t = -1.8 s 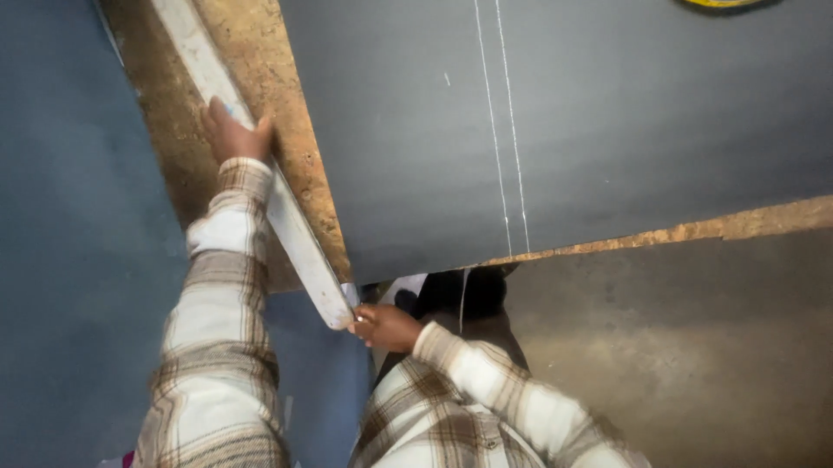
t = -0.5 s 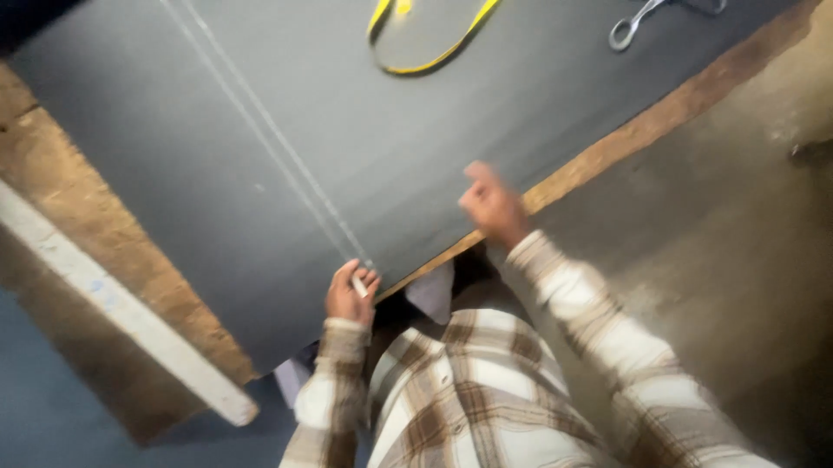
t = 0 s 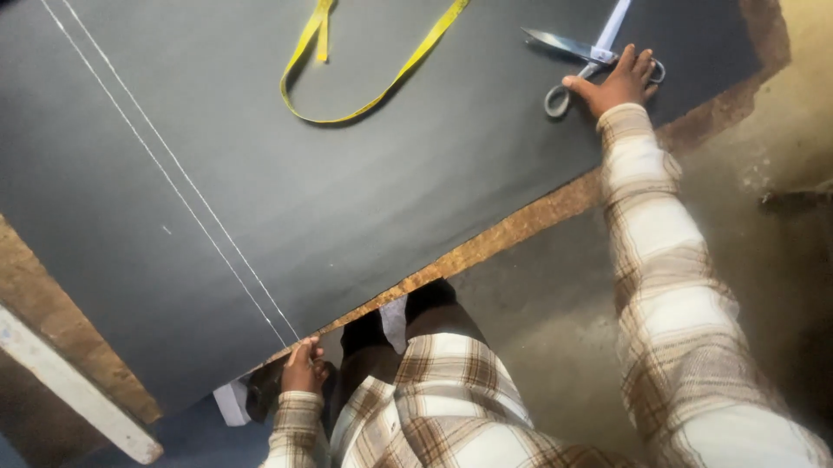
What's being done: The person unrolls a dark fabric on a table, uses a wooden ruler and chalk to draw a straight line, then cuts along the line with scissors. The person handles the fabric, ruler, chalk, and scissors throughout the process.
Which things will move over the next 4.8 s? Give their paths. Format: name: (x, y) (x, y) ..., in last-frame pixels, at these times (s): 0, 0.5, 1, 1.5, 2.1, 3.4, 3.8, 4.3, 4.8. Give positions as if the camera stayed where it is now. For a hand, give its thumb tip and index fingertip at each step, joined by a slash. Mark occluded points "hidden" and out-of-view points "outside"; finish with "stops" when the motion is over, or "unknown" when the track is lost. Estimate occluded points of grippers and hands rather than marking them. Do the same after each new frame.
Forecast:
metal scissors: (599, 55) (596, 66) (561, 165) (344, 402) (315, 422) (292, 397) (290, 397) (290, 396) (259, 378)
dark gray fabric: (351, 162) (351, 162) (351, 162) (365, 215) (373, 225) (373, 239) (376, 240) (375, 241) (378, 234)
left hand: (308, 341)/(317, 338) (312, 346)/(317, 336) (263, 365)/(274, 357) (253, 360)/(269, 350) (282, 359)/(288, 355) (273, 349)/(292, 356) (276, 347)/(295, 353) (275, 348)/(294, 356) (283, 347)/(301, 353)
right hand: (566, 80)/(638, 45) (579, 116)/(607, 89) (551, 162)/(555, 162) (391, 399)/(397, 409) (361, 428)/(375, 433) (328, 402)/(343, 405) (326, 403)/(344, 407) (325, 403)/(343, 405) (301, 380)/(323, 381)

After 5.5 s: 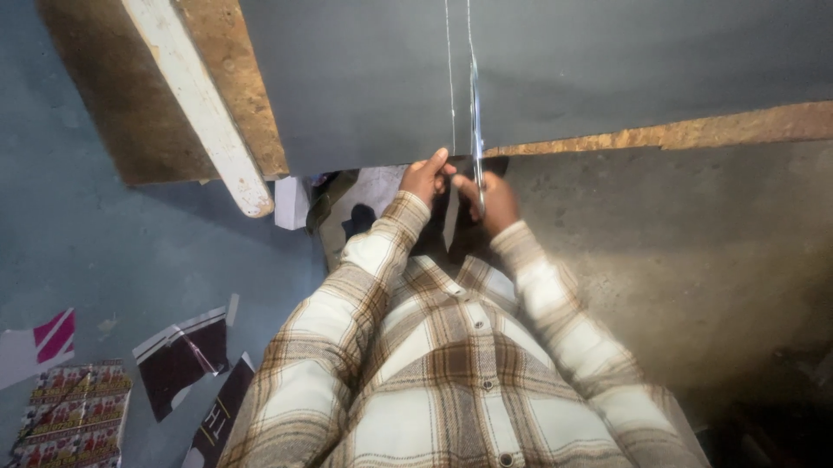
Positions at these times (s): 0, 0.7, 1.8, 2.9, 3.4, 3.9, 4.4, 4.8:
metal scissors: (478, 146) (477, 119) (473, 32) outside outside outside outside outside
dark gray fabric: (547, 72) (546, 66) (552, 47) (561, 24) (562, 12) (576, 1) stops
left hand: (444, 149)/(453, 168) (445, 150)/(455, 169) (445, 151)/(457, 165) (444, 150)/(457, 167) (443, 148)/(458, 167) (456, 161)/(462, 167) outside outside
right hand: (450, 179)/(469, 194) (450, 158)/(470, 175) (447, 75)/(468, 97) (440, 30)/(465, 53) outside outside/(468, 1) outside/(469, 20) outside

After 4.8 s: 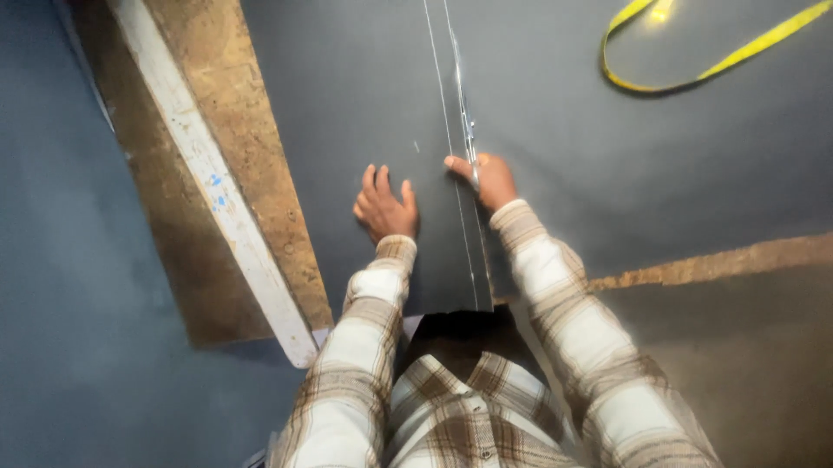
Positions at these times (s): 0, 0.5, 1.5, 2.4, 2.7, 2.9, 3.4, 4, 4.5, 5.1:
metal scissors: (469, 127) (469, 112) (463, 73) (455, 30) (455, 29) outside outside outside outside outside
right hand: (446, 162)/(468, 178) (449, 150)/(473, 168) (443, 112)/(468, 134) (435, 72)/(460, 95) (436, 66)/(461, 89) (431, 31)/(452, 60) (427, 27)/(451, 52) outside/(444, 13) outside outside

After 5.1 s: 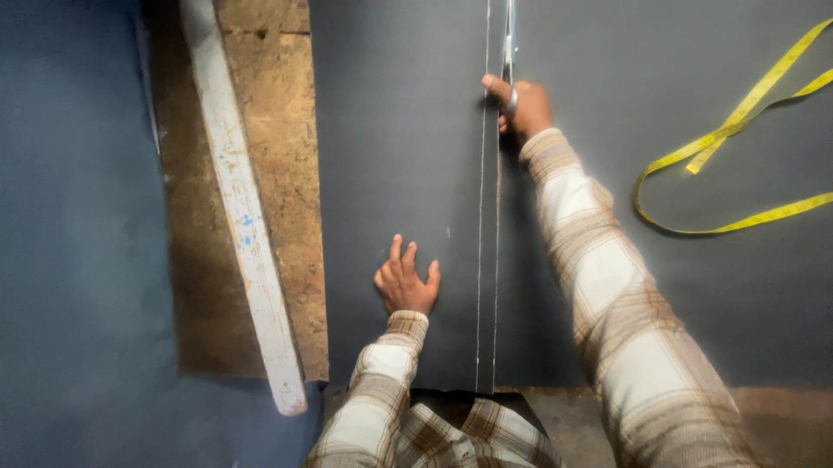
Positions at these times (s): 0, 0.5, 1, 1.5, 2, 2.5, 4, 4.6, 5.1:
metal scissors: (510, 51) (505, 248) outside (489, 466) (482, 452) (476, 431) (475, 426) (475, 403) (475, 404)
white chalk: hidden hidden (413, 328) (426, 398) (439, 402) (452, 406) hidden hidden hidden
dark gray fabric: (618, 182) (618, 182) (618, 182) (618, 182) (535, 364) (530, 362) (528, 378) (522, 372) (522, 369)
left hand: (435, 266)/(413, 247) (434, 265)/(411, 247) (421, 323)/(420, 318) (437, 394)/(440, 387) (441, 391)/(443, 386) (454, 385)/(463, 379) (454, 388)/(462, 404) (451, 382)/(458, 402) (451, 382)/(457, 403)
right hand: (482, 78)/(507, 102) (491, 279)/(502, 309) outside outside outside (456, 464)/outside (453, 458)/(465, 467) (452, 433)/(463, 440) (451, 435)/(464, 445)

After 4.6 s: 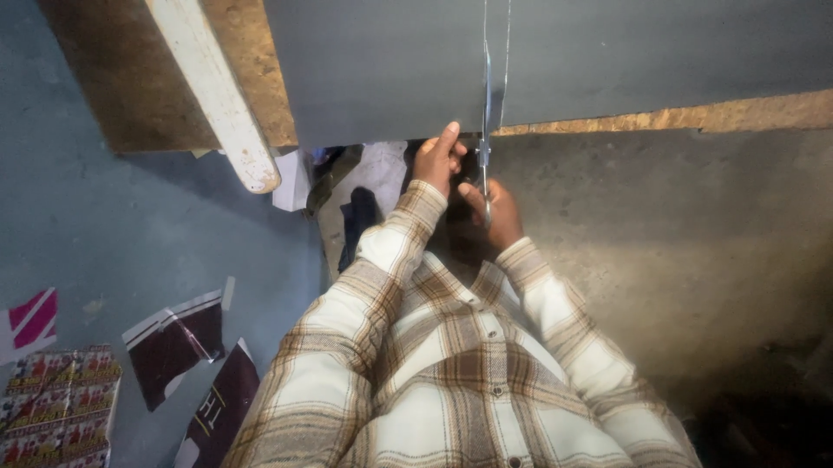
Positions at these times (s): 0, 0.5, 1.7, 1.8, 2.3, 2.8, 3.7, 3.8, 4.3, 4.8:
metal scissors: (484, 149) (484, 149) (485, 90) (487, 79) (487, 73) (490, 35) outside outside outside outside
dark gray fabric: (553, 62) (554, 57) (555, 50) (553, 47) (553, 40) (552, 29) (560, 3) outside outside outside
left hand: (454, 121)/(464, 150) (453, 122)/(463, 152) (455, 126)/(452, 150) (455, 126)/(449, 151) (452, 123)/(446, 153) (453, 124)/(446, 156) (451, 125)/(447, 158) (453, 125)/(448, 157) (475, 102)/(469, 94) (491, 106)/(482, 84)
right hand: (458, 186)/(471, 199) (456, 187)/(473, 201) (456, 128)/(473, 150) (458, 118)/(474, 139) (455, 118)/(475, 140) (459, 79)/(478, 102) (460, 37)/(481, 60) (455, 39)/(479, 64) (463, 29)/(487, 61) (462, 28)/(478, 56)

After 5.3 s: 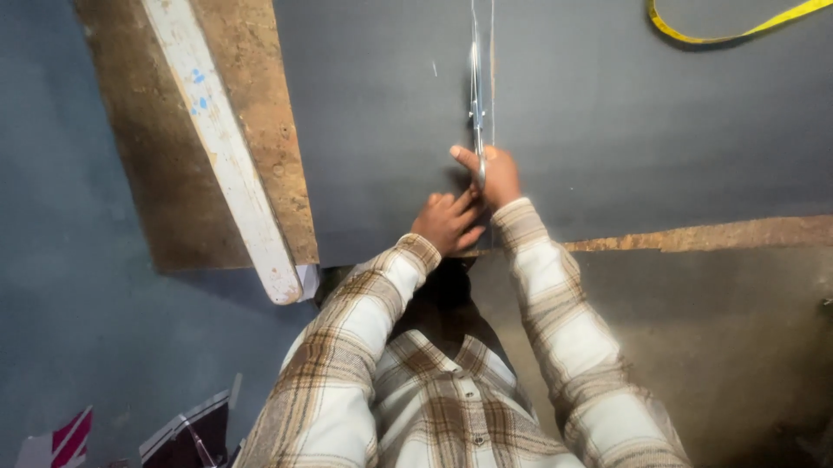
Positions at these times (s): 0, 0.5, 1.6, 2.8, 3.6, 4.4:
metal scissors: (478, 114) (474, 79) (472, 32) outside outside outside
right hand: (453, 149)/(472, 170) (449, 114)/(469, 137) (446, 72)/(468, 95) outside/(465, 14) outside outside

